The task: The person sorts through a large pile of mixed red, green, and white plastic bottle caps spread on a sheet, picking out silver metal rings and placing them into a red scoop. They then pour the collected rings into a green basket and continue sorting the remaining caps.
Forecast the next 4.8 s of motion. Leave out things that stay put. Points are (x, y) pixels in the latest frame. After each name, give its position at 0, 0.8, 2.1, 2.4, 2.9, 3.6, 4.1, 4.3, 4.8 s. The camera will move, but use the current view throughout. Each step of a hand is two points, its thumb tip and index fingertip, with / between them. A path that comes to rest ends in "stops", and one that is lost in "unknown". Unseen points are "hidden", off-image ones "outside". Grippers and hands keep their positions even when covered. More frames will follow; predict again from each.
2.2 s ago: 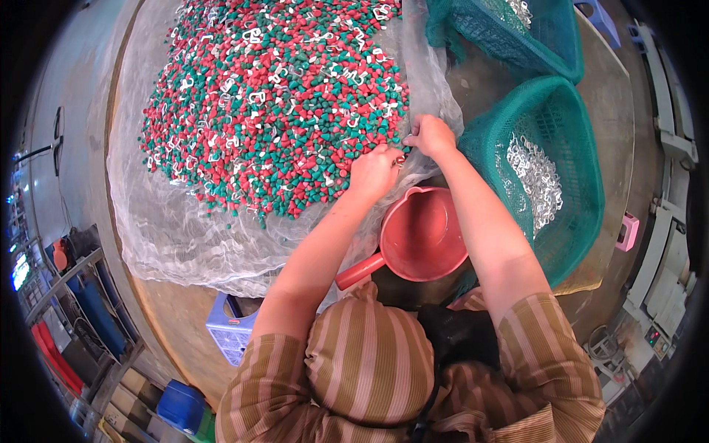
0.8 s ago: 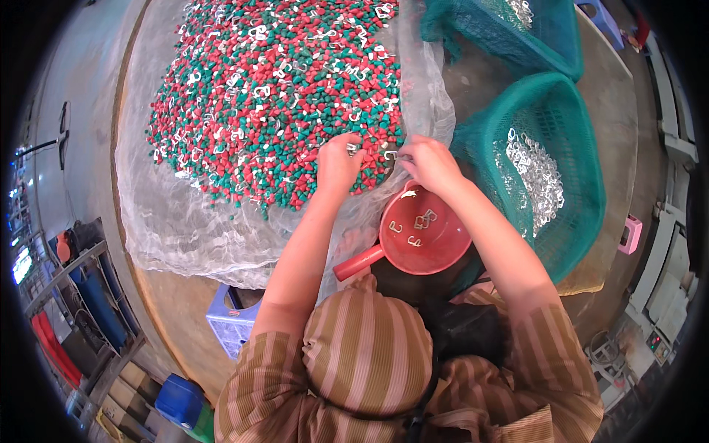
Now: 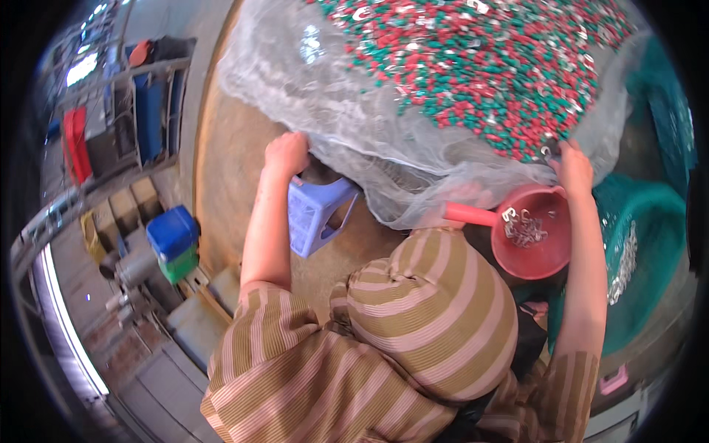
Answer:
blue plastic stool: (319, 210) hidden (358, 234) stops
white mesh sheet: (377, 127) (377, 127) (377, 127) (335, 117) (325, 109) stops
bunch of silver metal rings: hidden hidden hidden hidden (400, 120) (404, 118) (406, 117) (402, 113) (379, 71)
bunch of silver metal rings: hidden hidden hidden hidden hidden (448, 114) (457, 112) (460, 111) (470, 108)
left hand: (309, 171)/(312, 150) (395, 170)/(394, 150) (431, 138)/(435, 127) (413, 105)/(407, 97) (400, 131)/(400, 106) (399, 111)/(393, 106) (411, 123)/(402, 114) (405, 120)/(403, 113) (394, 74)/(386, 69)
right hand: (553, 163)/(558, 148) (549, 143)/(549, 138) (516, 191)/(524, 169) (460, 186)/(472, 167) (437, 141)/(436, 121) (441, 119)/(447, 113) (422, 115)/(423, 99) (431, 114)/(431, 106) (451, 103)/(459, 109)

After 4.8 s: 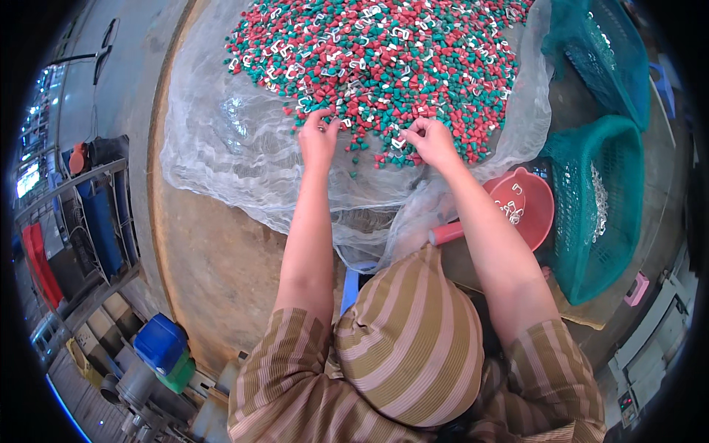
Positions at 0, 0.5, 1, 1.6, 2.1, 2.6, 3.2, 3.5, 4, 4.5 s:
bunch of silver metal rings: (325, 123) (348, 160) (339, 153) (364, 145) (354, 151) (369, 139) (362, 134) (384, 127) hidden hidden
bunch of silver metal rings: (419, 132) (421, 139) (403, 148) (394, 150) (423, 150) (454, 152) (476, 150) (487, 149) (517, 165) (508, 210)
left hand: (339, 122)/(331, 119) (348, 138)/(344, 141) (358, 154)/(352, 152) (371, 149)/(367, 136) (375, 152)/(370, 148) (388, 142)/(382, 130) (386, 134)/(374, 127) (391, 134)/(382, 118) (485, 161)/(497, 136) (470, 189)/(477, 172)
right hand: (401, 133)/(409, 136) (412, 130)/(415, 138) (399, 156)/(401, 149) (404, 154)/(402, 151) (405, 137)/(413, 140) (443, 131)/(443, 138) (428, 156)/(428, 155) (484, 126)/(475, 132) (501, 145)/(494, 157) (537, 148)/(537, 140)

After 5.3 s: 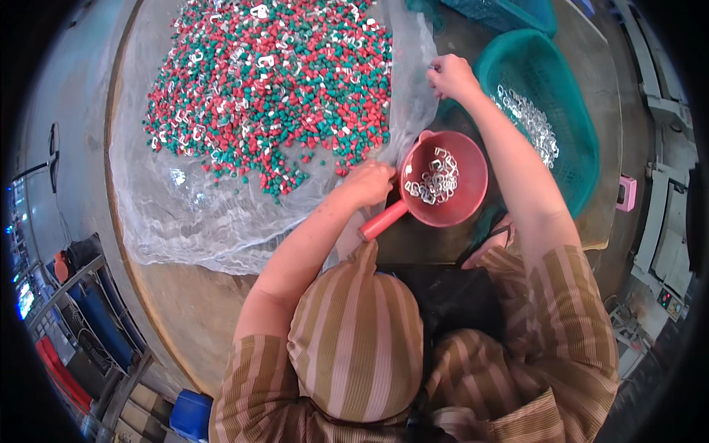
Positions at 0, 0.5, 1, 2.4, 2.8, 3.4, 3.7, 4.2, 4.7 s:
red plastic scoop: (441, 179) (444, 185) (420, 160) (434, 165) stops
white mesh sheet: (227, 221) (228, 222) (230, 224) (205, 233) stops
left hand: (388, 188)/(393, 176) (390, 188)/(394, 159) (407, 198)/(418, 180) (293, 191)/(291, 158) (279, 167)/(271, 162) (271, 157)/(261, 149) (252, 154)/(253, 157) (274, 160)/(264, 160) (264, 161)/(260, 155)
right hand: (429, 73)/(432, 74) (451, 151)/(447, 139) (456, 118)/(442, 108) (339, 178)/(329, 171) (305, 151)/(305, 139) (284, 143)/(299, 144) (293, 159)/(297, 149) (293, 141)/(294, 140) (295, 137)/(307, 138)

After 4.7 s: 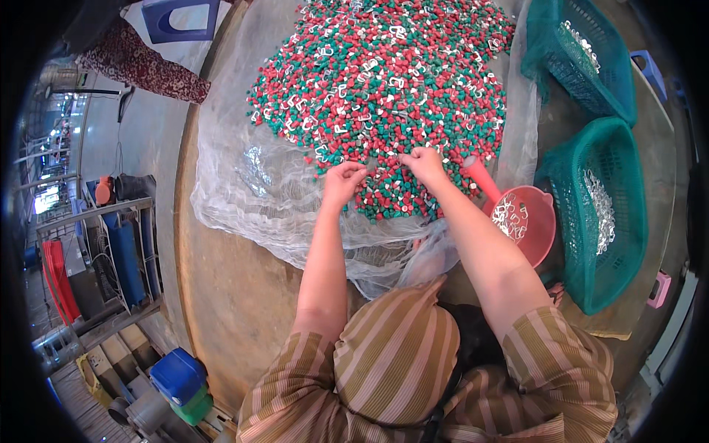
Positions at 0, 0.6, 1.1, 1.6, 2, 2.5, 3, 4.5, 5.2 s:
white mesh sheet: (297, 213) (297, 213) (297, 213) (297, 213) (297, 213) (297, 213) (297, 213) (292, 197) (291, 210)
bunch of silver metal rings: (408, 173) (412, 173) (456, 189) (504, 208) (507, 220) hidden hidden hidden hidden
left hand: (366, 172)/(363, 165) (355, 172)/(355, 173) (362, 172)/(358, 163) (421, 177)/(424, 175) (458, 183)/(462, 175) (412, 191)/(411, 183) (457, 203)/(456, 186) (373, 255)/(382, 241) (368, 199)/(374, 159)
right hand: (401, 160)/(410, 164) (401, 158)/(406, 164) (396, 181)/(400, 185) (497, 212)/(507, 225) (524, 200)/(521, 203) (437, 175)/(430, 195) (455, 169)/(450, 185) (405, 212)/(390, 204) (421, 229)/(405, 226)

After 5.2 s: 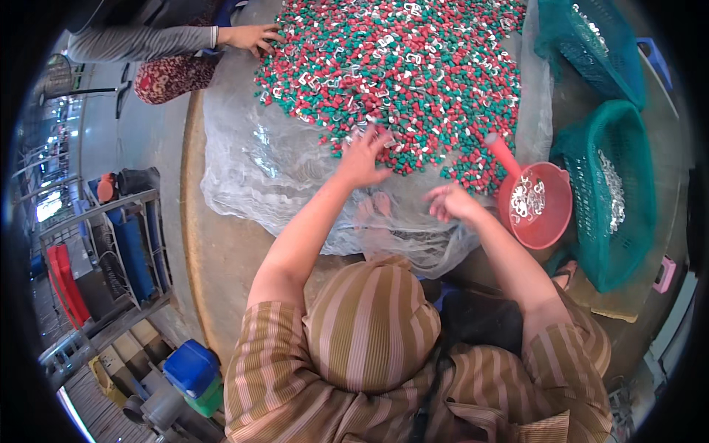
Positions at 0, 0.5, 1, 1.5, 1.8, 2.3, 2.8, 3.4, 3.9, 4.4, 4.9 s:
white mesh sheet: (305, 190) (300, 201) (284, 185) stops
bunch of silver metal rings: hidden hidden hidden hidden hidden (418, 149) (401, 150) (385, 162) (393, 168) (416, 148) (412, 172)
bunch of silver metal rings: hidden hidden hidden hidden hidden hidden (362, 147) (351, 156) (355, 165) (347, 154) (356, 124)
left hand: (385, 176)/(390, 135) (379, 175)/(379, 158) (315, 160)/(326, 150) (353, 155)/(352, 150) (353, 157)/(350, 151) (358, 161)/(354, 157) (362, 149)/(360, 141) (356, 164)/(346, 159) (357, 170)/(352, 165) (349, 148)/(350, 150) (355, 116)/(357, 110)
right hand: (439, 206)/(423, 203) (443, 234)/(447, 228) (439, 195)/(442, 186) (422, 200)/(430, 190) (412, 165)/(429, 173) (406, 139)/(404, 146) (395, 158)/(400, 153) (382, 170)/(389, 163) (390, 174)/(394, 168) (404, 153)/(407, 151) (409, 173)/(413, 168)

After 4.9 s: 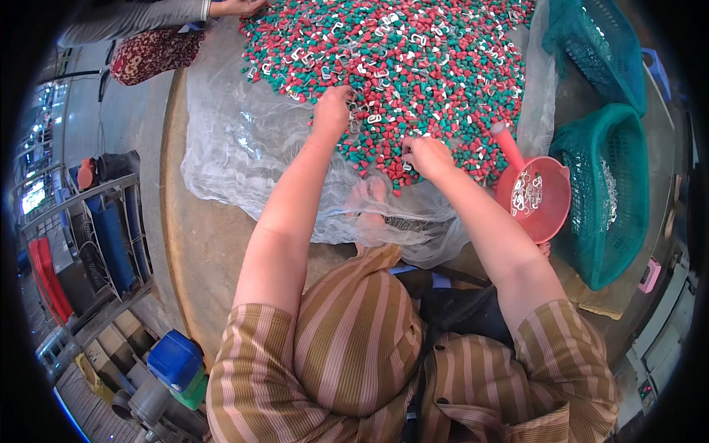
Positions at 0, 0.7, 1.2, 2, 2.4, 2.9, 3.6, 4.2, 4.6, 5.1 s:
bunch of silver metal rings: (408, 157) (439, 162) (419, 163) (404, 139) (406, 143) (408, 138) (438, 159) (531, 184) hidden hidden
bunch of silver metal rings: (351, 104) (387, 150) (350, 122) (350, 134) (375, 134) (367, 129) hidden hidden hidden hidden
left hand: (350, 95)/(352, 89) (390, 159)/(384, 142) (366, 128)/(361, 129) (352, 139)/(346, 132) (370, 138)/(368, 130) (373, 135)/(365, 130) (416, 123)/(422, 114) (388, 120)/(390, 117) (468, 128)/(468, 116) (403, 155)/(410, 130)
right hand: (406, 159)/(409, 153) (429, 154)/(425, 158) (406, 171)/(409, 168) (403, 146)/(410, 143) (395, 149)/(399, 147) (414, 133)/(412, 139) (434, 130)/(426, 136) (537, 156)/(540, 164) (552, 136)/(551, 143) (519, 156)/(518, 170)

